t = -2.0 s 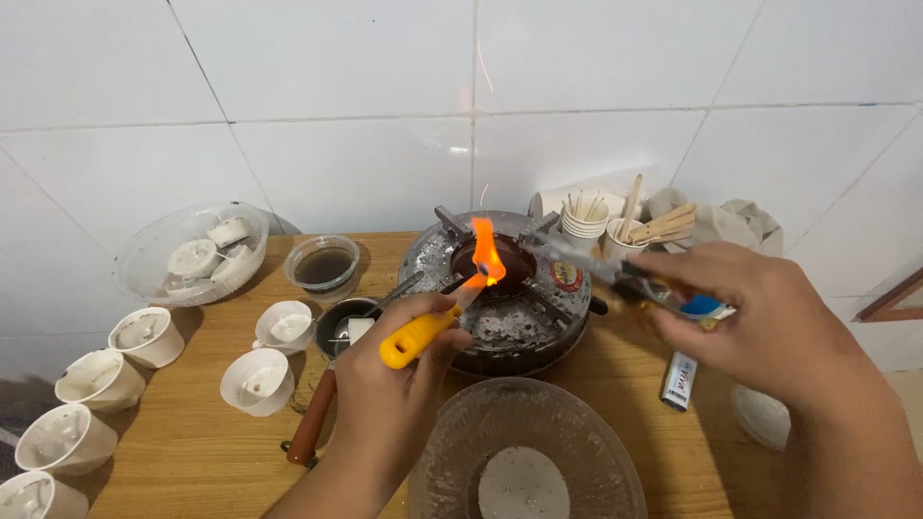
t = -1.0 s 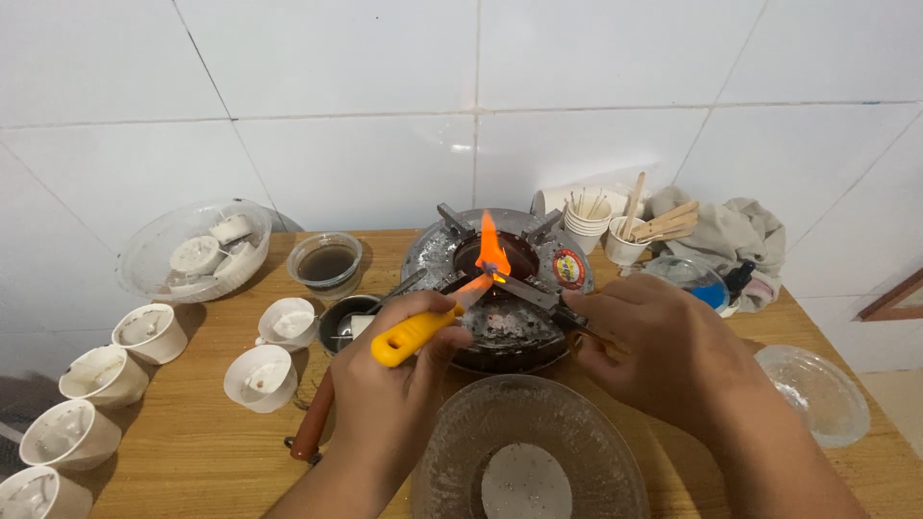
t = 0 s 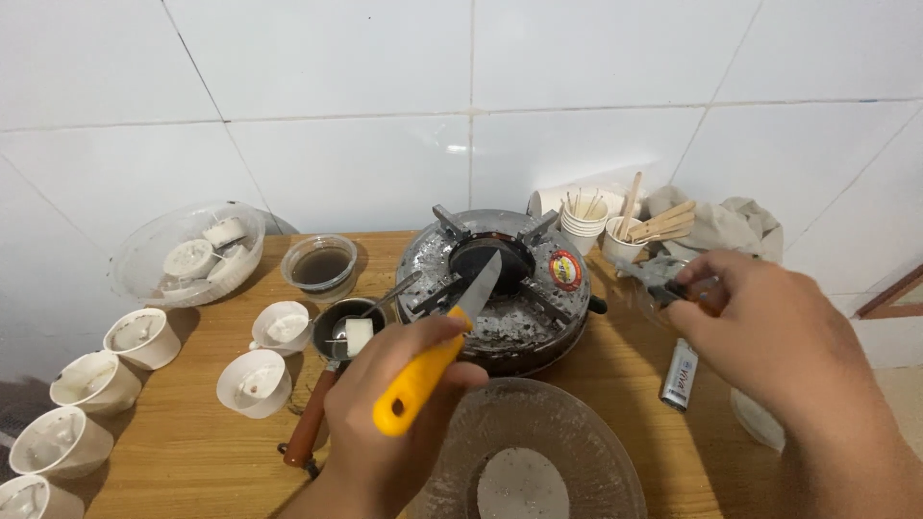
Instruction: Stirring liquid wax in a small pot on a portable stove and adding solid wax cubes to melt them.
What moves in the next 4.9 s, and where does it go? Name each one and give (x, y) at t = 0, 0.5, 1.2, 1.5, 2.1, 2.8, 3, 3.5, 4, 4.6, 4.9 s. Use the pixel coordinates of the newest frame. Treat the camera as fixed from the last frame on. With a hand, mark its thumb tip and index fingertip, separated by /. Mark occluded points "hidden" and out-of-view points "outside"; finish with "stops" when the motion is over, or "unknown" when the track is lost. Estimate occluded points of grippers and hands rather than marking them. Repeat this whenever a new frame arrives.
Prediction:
yellow-handled knife: (450, 334) (473, 338) (518, 343) (634, 309) (549, 240) (544, 237) (557, 229) (526, 253) (527, 250) (545, 242) (573, 222)
orange-handled scissors: (663, 291) (629, 344) (621, 367) stops
left hand: (477, 363)/(454, 331) (480, 375)/(481, 342) (515, 395)/(518, 344) (494, 372)/(501, 320) (424, 325)/(428, 324) stops
right hand: (683, 309)/(683, 294) (657, 382)/(661, 382) (517, 417)/(504, 388) (630, 323)/(696, 358) (575, 212)/(575, 221) (570, 222)/(571, 220) (588, 215)/(586, 210) (560, 239)/(544, 248) (564, 244)/(547, 243) (577, 224)/(569, 231) (634, 205)/(623, 195)

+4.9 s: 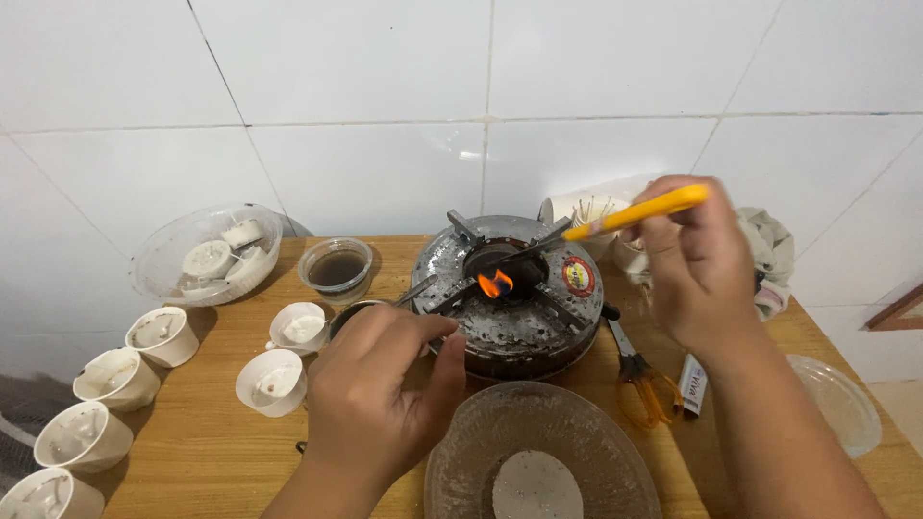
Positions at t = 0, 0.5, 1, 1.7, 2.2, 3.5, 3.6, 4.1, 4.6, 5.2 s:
yellow-handled knife: (588, 229) (650, 240) (760, 239) (673, 322) (654, 353) (672, 377) stops
small black pot with wooden handle: (355, 313) (355, 313) (355, 313) (355, 313) (369, 339) (367, 341) (366, 340) (360, 301) (449, 261) (517, 260)
metal spoon: (412, 291) (412, 291) (412, 291) (412, 291) (412, 291) (412, 291) (412, 291) (405, 265) (495, 222) (561, 241)
white wax piece with wick: (377, 337) (377, 337) (377, 337) (377, 337) (377, 337) (377, 337) (377, 337) (366, 300) (441, 257) (507, 256)
left hand: (453, 334)/(451, 330) (453, 334)/(452, 331) (449, 329)/(445, 329) (399, 345)/(366, 368) (360, 397)/(317, 405) (352, 403)/(330, 404) (343, 405)/(324, 404) (328, 370)/(308, 375) (392, 322)/(381, 320) (450, 303)/(445, 294)
right hand: (650, 214)/(639, 204) (714, 213)/(700, 216) (845, 216)/(848, 206) (704, 362)/(712, 354) (637, 355)/(662, 352) (625, 300)/(609, 289) (628, 299)/(608, 291) (631, 297)/(610, 288) (626, 295)/(617, 281) (632, 294)/(620, 280)

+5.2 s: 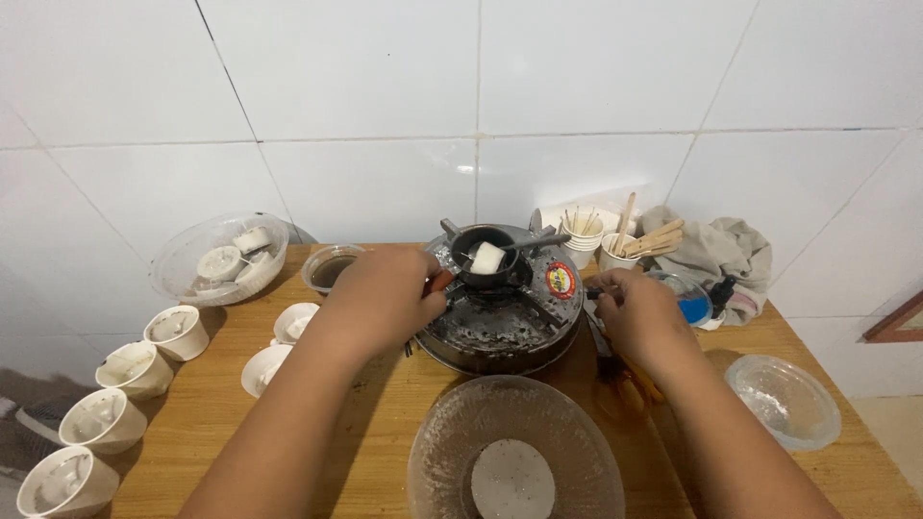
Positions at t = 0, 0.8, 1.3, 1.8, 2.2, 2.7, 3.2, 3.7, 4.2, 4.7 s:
metal spoon: (534, 244) (532, 257) (529, 257) (518, 258) (512, 258) (509, 256) (506, 239) stops
left hand: (434, 299)/(432, 293) (435, 304)/(430, 284) (432, 321)/(403, 254) (440, 322)/(429, 271) (440, 318)/(431, 272) (421, 310)/(423, 281) (418, 308)/(423, 283) (428, 305)/(436, 276) (433, 306)/(433, 276) (431, 298)/(432, 269)
right hand: (609, 296)/(600, 283) (611, 296)/(605, 277) (633, 253)/(614, 257) (546, 249)/(567, 283) (537, 261)/(553, 287) (526, 250)/(537, 264) (528, 233)/(553, 254) (524, 226)/(543, 242) (516, 242)/(539, 251) (518, 225)/(533, 240)

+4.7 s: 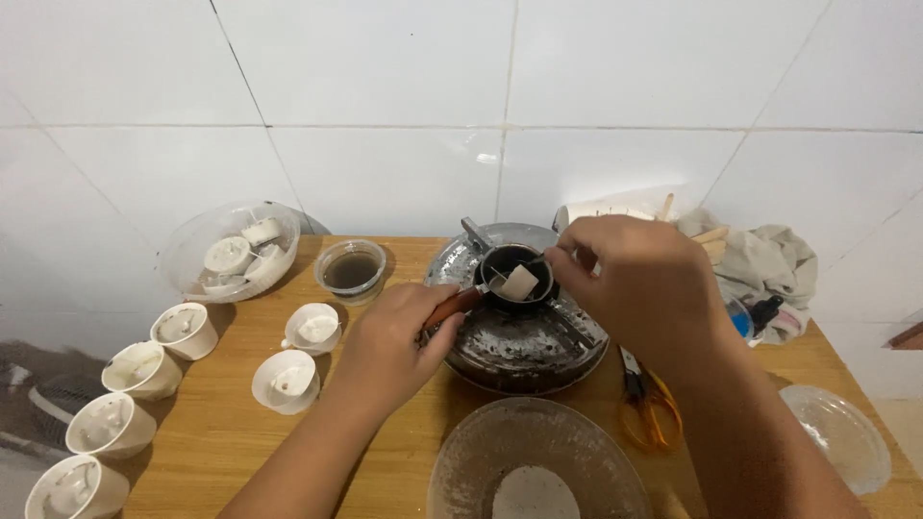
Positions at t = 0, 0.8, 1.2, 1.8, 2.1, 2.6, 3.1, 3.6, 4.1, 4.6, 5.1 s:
metal spoon: (538, 259) (509, 263) (545, 250) (532, 261) (534, 257) (530, 263) (548, 267) (529, 273) (529, 261) (541, 272) (530, 247)
white wax piece with wick: (519, 283) (516, 284) (513, 284) (501, 278) (500, 277) (513, 281) (499, 277) (498, 276) (509, 280) (501, 271) (515, 276)
right hand: (555, 248)/(571, 264) (533, 251)/(517, 245) (589, 226)/(568, 247) (557, 245)/(539, 262) (561, 240)/(541, 254) (560, 244)/(544, 257) (568, 234)/(554, 258) (561, 238)/(542, 256) (553, 247)/(537, 260) (584, 229)/(568, 246) (565, 243)/(547, 252)

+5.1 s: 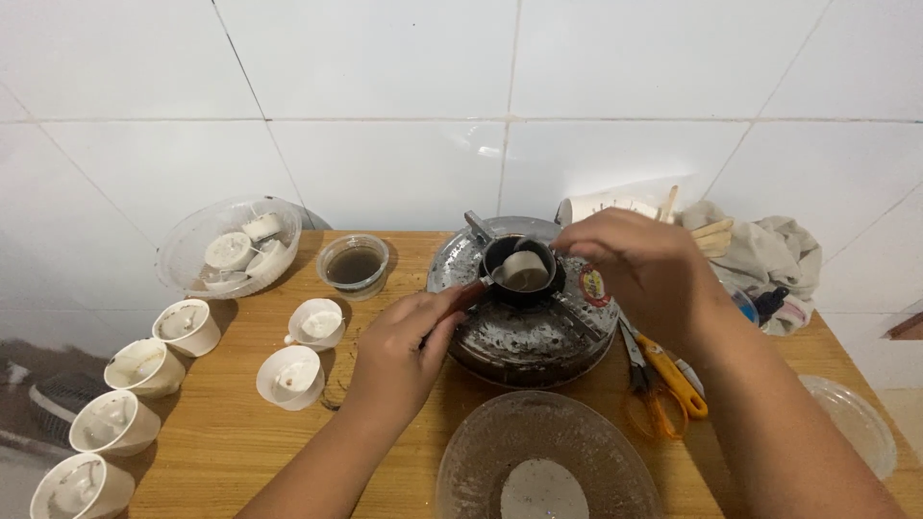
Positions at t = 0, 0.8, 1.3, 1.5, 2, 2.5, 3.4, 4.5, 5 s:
metal spoon: (538, 239) (553, 258) (556, 257) (543, 244) (543, 267) (542, 239) (538, 231) (549, 247) (533, 258)
right hand: (574, 234)/(555, 244) (564, 247)/(566, 264) (576, 222)/(562, 255) (576, 226)/(559, 243) (575, 226)/(561, 256) (575, 239)/(556, 248) (586, 220)/(560, 240) (586, 225)/(569, 245) (555, 248)/(545, 266)

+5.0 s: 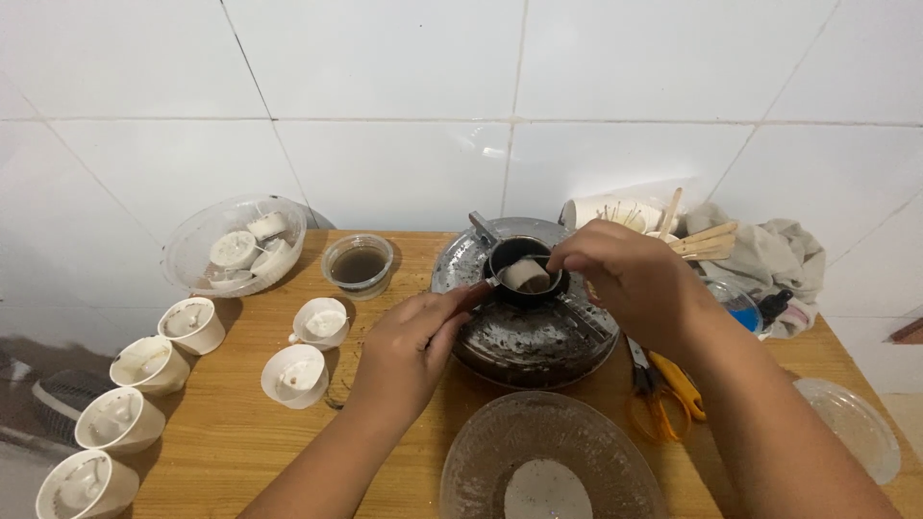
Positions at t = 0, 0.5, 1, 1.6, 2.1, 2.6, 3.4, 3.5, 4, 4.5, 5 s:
metal spoon: (538, 258) (544, 257) (564, 247) (565, 239) (552, 247) (550, 262) (559, 256) (558, 257) (530, 261) (564, 276) (544, 286)
white wax piece with wick: (526, 275) (526, 275) (522, 273) (511, 255) (518, 258) (521, 270) (521, 271) (521, 271) (524, 273) (526, 279) (522, 280)
right hand: (561, 247)/(550, 265) (574, 236)/(562, 257) (596, 221)/(580, 259) (626, 200)/(598, 230) (578, 229)/(559, 245) (574, 240)/(563, 255) (586, 239)/(585, 249) (582, 237)/(581, 253) (549, 252)/(539, 255) (593, 291)/(578, 276) (567, 308)/(561, 292)

